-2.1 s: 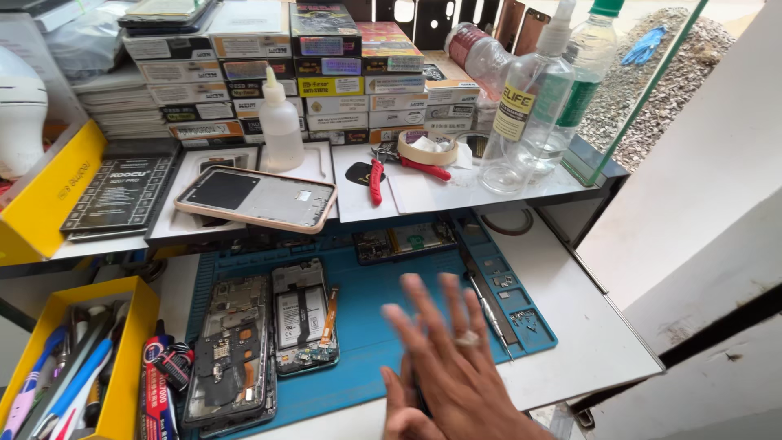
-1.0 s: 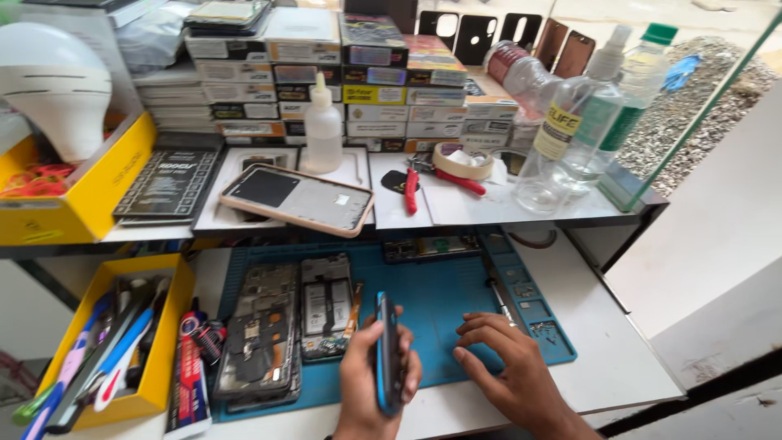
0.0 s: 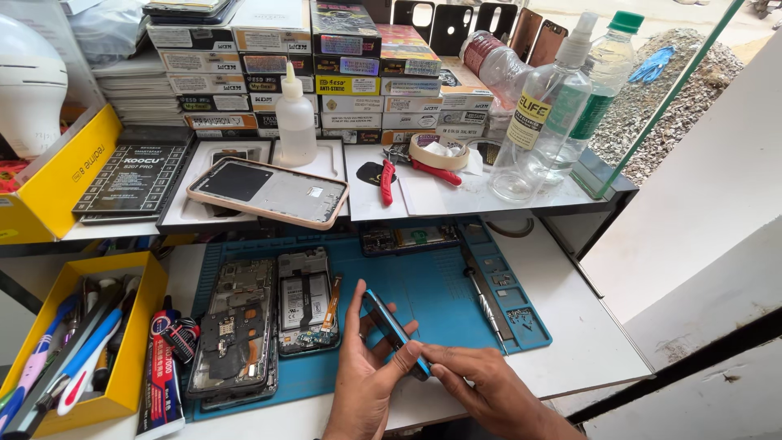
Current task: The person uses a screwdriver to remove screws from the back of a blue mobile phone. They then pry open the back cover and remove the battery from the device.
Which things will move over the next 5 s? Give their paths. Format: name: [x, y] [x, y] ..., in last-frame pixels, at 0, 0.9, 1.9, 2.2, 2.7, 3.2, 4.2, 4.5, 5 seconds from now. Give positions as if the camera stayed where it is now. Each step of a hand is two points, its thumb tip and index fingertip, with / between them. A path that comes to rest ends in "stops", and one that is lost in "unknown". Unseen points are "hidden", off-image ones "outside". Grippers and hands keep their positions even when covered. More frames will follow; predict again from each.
blue keypad mobile phone: [396, 332] [396, 332] [398, 332] [401, 338] [400, 340] [404, 344] [384, 354] [380, 356] [383, 335]
black phone back cover: [390, 332] [391, 333] [392, 333] [394, 339] [392, 340] [397, 345] [429, 290] [400, 289] [397, 289]
left hand: [419, 335]/[360, 280] [425, 344]/[366, 277] [426, 353]/[368, 279] [427, 362]/[382, 279] [431, 361]/[383, 283] [432, 363]/[390, 288] [389, 351]/[363, 294] [386, 334]/[360, 293] [370, 330]/[353, 297]
right hand: [433, 371]/[415, 350] [434, 378]/[415, 349] [435, 378]/[425, 342] [438, 380]/[414, 310] [399, 306]/[386, 292] [404, 308]/[402, 308] [449, 283]/[442, 272] [416, 273]/[411, 250] [399, 380]/[406, 303]

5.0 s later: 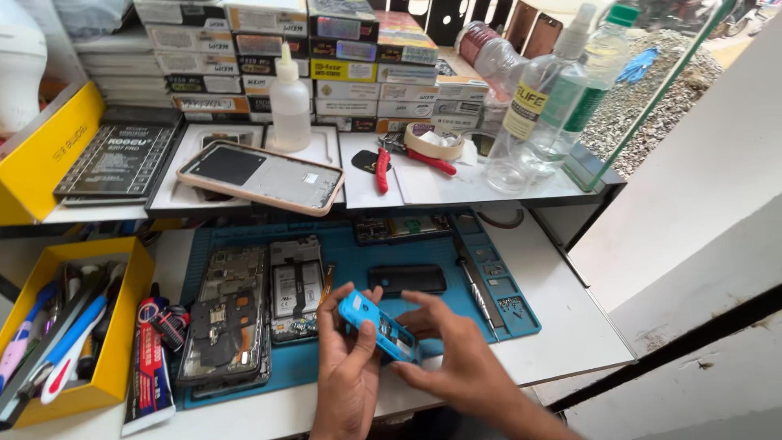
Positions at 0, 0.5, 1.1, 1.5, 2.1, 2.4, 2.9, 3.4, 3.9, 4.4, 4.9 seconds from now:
blue keypad mobile phone: [380, 328] [422, 319] [421, 327] [403, 328] [394, 332] [386, 335] [388, 338] [389, 336] [393, 335] stops
precision screwdriver: hidden [474, 284] [464, 283] [424, 313] [411, 314] [401, 321] [401, 311] [393, 320] [390, 327] [396, 315] [405, 309]
left hand: [367, 323]/[350, 289] [389, 350]/[401, 298] [401, 348]/[374, 296] [399, 351]/[365, 290] [401, 347]/[361, 283] [398, 349]/[361, 285] [400, 349]/[361, 285] [400, 348]/[360, 284] [399, 353]/[367, 292] [397, 355]/[383, 308] [396, 350]/[389, 315]
right hand: [396, 373]/[403, 296] [470, 284]/[487, 278] [450, 295]/[484, 239] [416, 322]/[434, 281] [390, 324]/[409, 299] [385, 330]/[397, 310] [386, 328]/[406, 300] [382, 332]/[394, 304] [376, 323]/[394, 297] [387, 319]/[404, 293] [387, 323]/[408, 295]

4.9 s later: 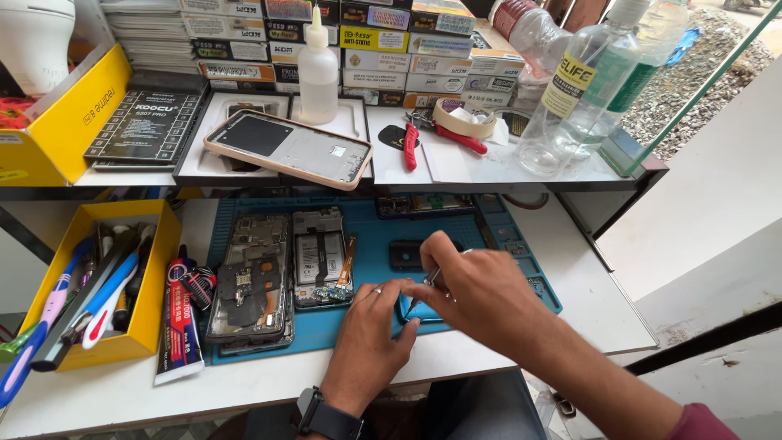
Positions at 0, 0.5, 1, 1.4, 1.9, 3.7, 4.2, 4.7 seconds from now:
right hand: [410, 294]/[434, 268] [420, 294]/[436, 265] [431, 296]/[446, 263] [427, 308]/[442, 275] [429, 303]/[439, 271] unknown

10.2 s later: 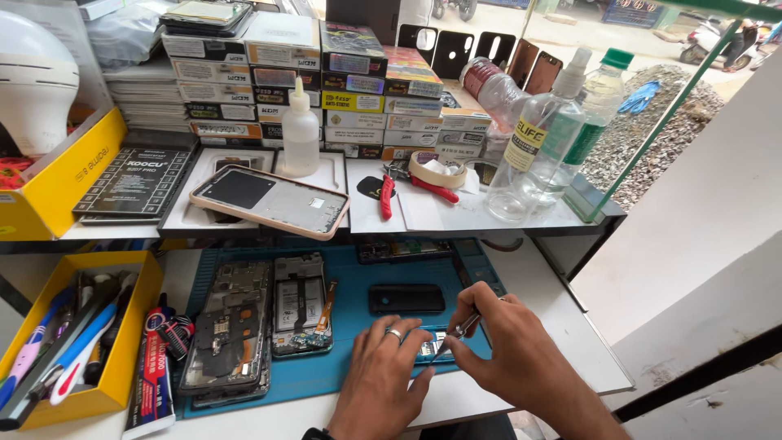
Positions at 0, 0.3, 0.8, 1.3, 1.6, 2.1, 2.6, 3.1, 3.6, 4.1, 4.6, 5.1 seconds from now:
precision screwdriver: [462, 329] [464, 320] [490, 312] [490, 310] [490, 313] [483, 318] [484, 313] [478, 317] [484, 311] [482, 319] [473, 323] [488, 309]
left hand: [428, 377]/[427, 337] [424, 357]/[420, 349] [415, 354]/[413, 346] [413, 357]/[412, 350] [412, 357]/[413, 349] [413, 360]/[412, 356] [414, 359]/[412, 355] [413, 358]/[413, 351] [413, 355]/[414, 344] stops
right hand: [447, 343]/[460, 313] [452, 335]/[468, 307] [478, 326]/[486, 296] [479, 324]/[486, 296] [468, 319]/[488, 298] [476, 336]/[481, 313] [474, 330]/[482, 305] [465, 324]/[484, 310] [463, 329]/[491, 303] [474, 331]/[490, 313] [477, 324]/[494, 302] [474, 333]/[493, 298]

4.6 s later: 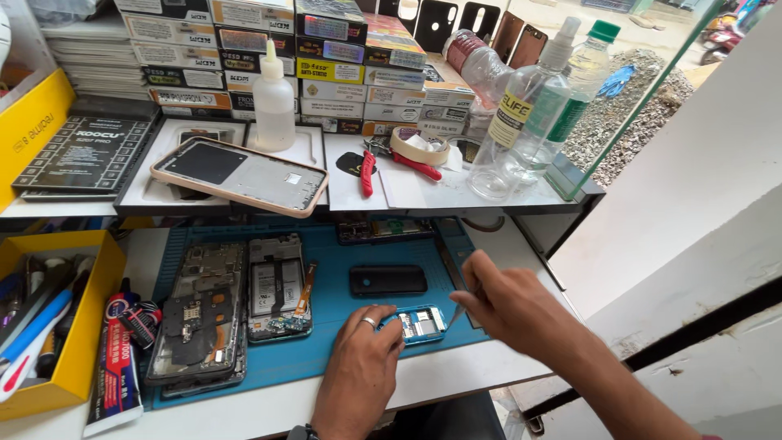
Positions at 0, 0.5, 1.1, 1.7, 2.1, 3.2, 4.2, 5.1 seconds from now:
black phone back cover: [387, 280] [387, 280] [387, 280] [387, 280] [387, 280] [387, 280] [409, 275] [383, 278]
precision screwdriver: [459, 308] [474, 293] [466, 303] [478, 300] [476, 297] [446, 297] [486, 272] [468, 268]
left hand: [400, 341]/[400, 331] [399, 339]/[400, 331] [400, 338]/[400, 333] [400, 338]/[396, 339] [400, 338]/[396, 338] [383, 324]/[384, 326] [390, 264]/[393, 268] [392, 335]/[377, 298]
right hand: [464, 308]/[480, 286] [460, 317]/[479, 282] [462, 307]/[477, 284] [464, 314]/[480, 288] [466, 318]/[481, 282] [439, 306]/[461, 282] [480, 278]/[518, 242] [454, 271]/[473, 247]

